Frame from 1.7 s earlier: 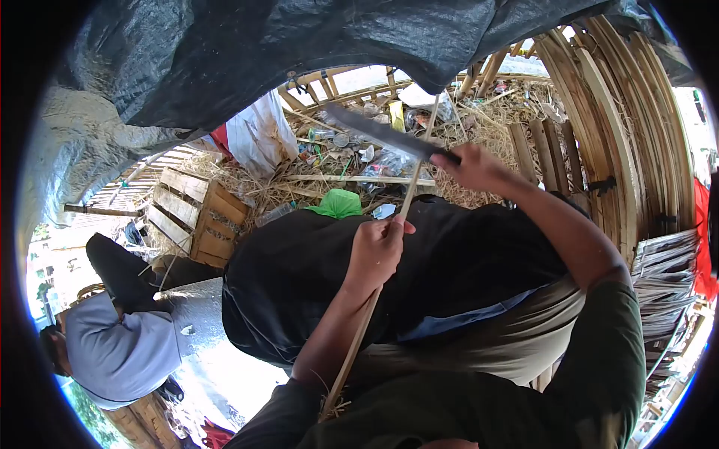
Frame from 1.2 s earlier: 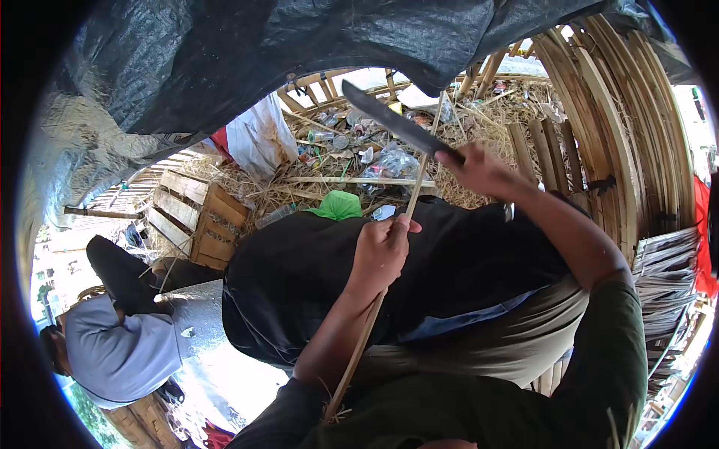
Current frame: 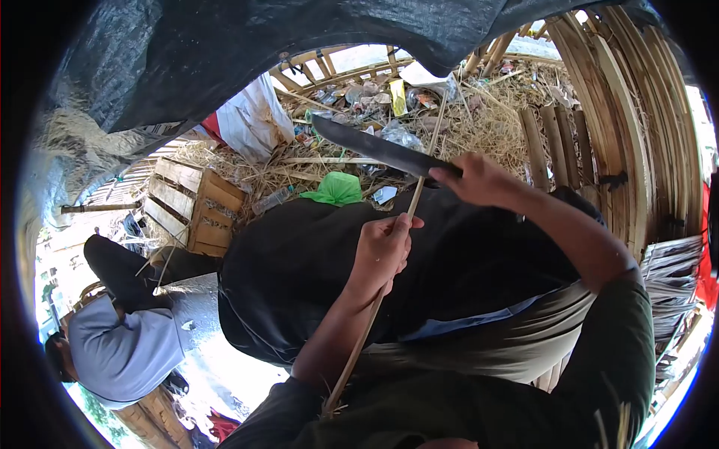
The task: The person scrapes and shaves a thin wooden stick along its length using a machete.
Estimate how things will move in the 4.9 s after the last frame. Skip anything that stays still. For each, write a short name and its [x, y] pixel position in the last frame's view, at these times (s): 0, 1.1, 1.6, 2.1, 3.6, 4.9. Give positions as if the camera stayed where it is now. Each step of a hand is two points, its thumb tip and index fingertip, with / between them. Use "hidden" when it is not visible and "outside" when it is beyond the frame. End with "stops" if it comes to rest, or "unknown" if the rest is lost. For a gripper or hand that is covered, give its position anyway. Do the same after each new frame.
machete with dark blade: [409, 161] [434, 133] [428, 135] [404, 163] [419, 138] [408, 152]
right hand: [437, 172]/[460, 179] [454, 141]/[480, 161] [450, 151]/[464, 165] [435, 173]/[453, 172] [444, 152]/[468, 166] [439, 170]/[464, 168]

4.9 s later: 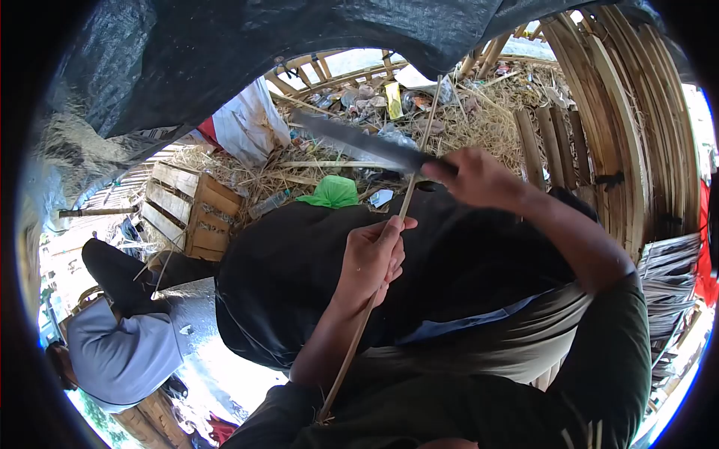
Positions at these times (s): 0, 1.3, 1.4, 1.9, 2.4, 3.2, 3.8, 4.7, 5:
machete with dark blade: [402, 156] [404, 150] [423, 133] [393, 182] [425, 145] [402, 182] [458, 188] [466, 159] [466, 145]
thin wooden stick: [392, 244] [390, 243] [393, 241] [399, 244] [396, 246] [398, 247] [443, 262] [437, 256] [429, 250]
left hand: [398, 216]/[416, 228] [396, 216]/[411, 226] [398, 214]/[413, 224] [407, 218]/[419, 229] [407, 222]/[412, 230] [407, 221]/[416, 233] [441, 281]/[440, 314] [436, 251]/[431, 277] [432, 235]/[430, 260]
right hand: [433, 173]/[458, 171] [432, 166]/[451, 168] [443, 155]/[462, 165] [429, 195]/[446, 191] [439, 167]/[464, 187] [426, 196]/[450, 204] [449, 215]/[459, 225] [468, 157]/[479, 186] [477, 151]/[486, 169]

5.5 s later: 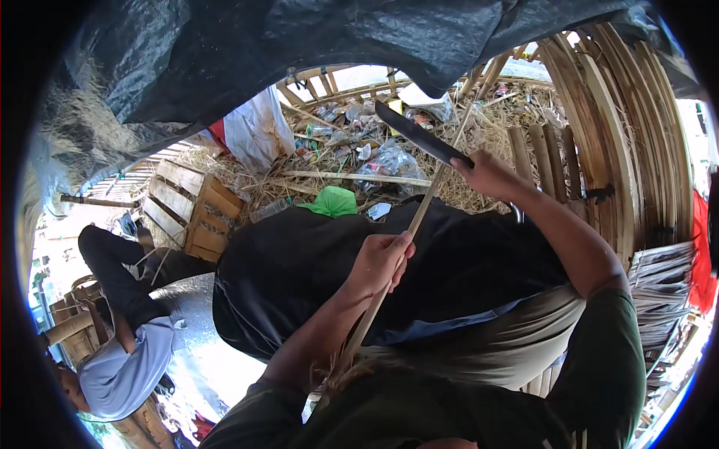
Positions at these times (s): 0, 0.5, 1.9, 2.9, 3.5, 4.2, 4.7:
machete with dark blade: [443, 152] [427, 152] [420, 163] [394, 197] [446, 127] [439, 144] [406, 169]
thin wooden stick: [411, 232] [402, 225] [397, 227] [398, 236] [398, 236] [402, 237] [393, 233]
left hand: [408, 232]/[408, 260] [395, 224]/[400, 252] [393, 216]/[396, 244] [397, 218]/[401, 243] [400, 216]/[405, 238] [403, 223]/[405, 248] [392, 222]/[395, 247]
right hand: [455, 160]/[475, 169] [440, 166]/[458, 181] [438, 178]/[459, 186] [410, 214]/[441, 224] [463, 159]/[487, 173] [453, 152]/[470, 165] [431, 178]/[451, 187]

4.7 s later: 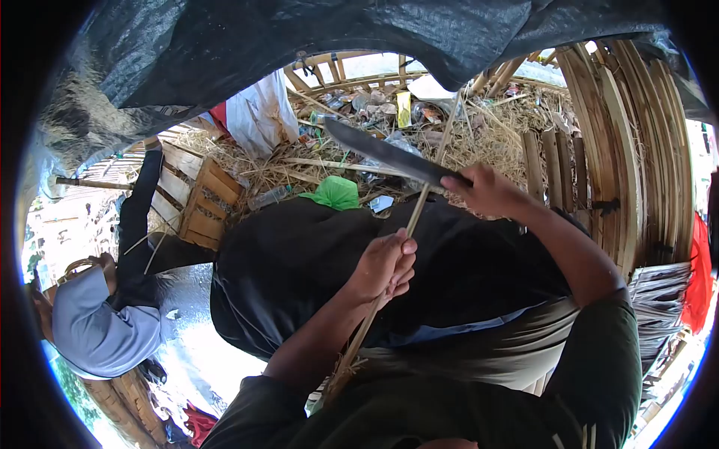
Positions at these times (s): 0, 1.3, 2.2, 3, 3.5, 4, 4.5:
machete with dark blade: [420, 168] [412, 182] [441, 154] [446, 141] [416, 167] [423, 168] [412, 180]
right hand: [447, 181]/[465, 191] [437, 196]/[455, 203] [452, 173]/[469, 188] [461, 155]/[480, 171] [442, 186]/[460, 198] [437, 191]/[459, 205] [437, 192]/[454, 200]

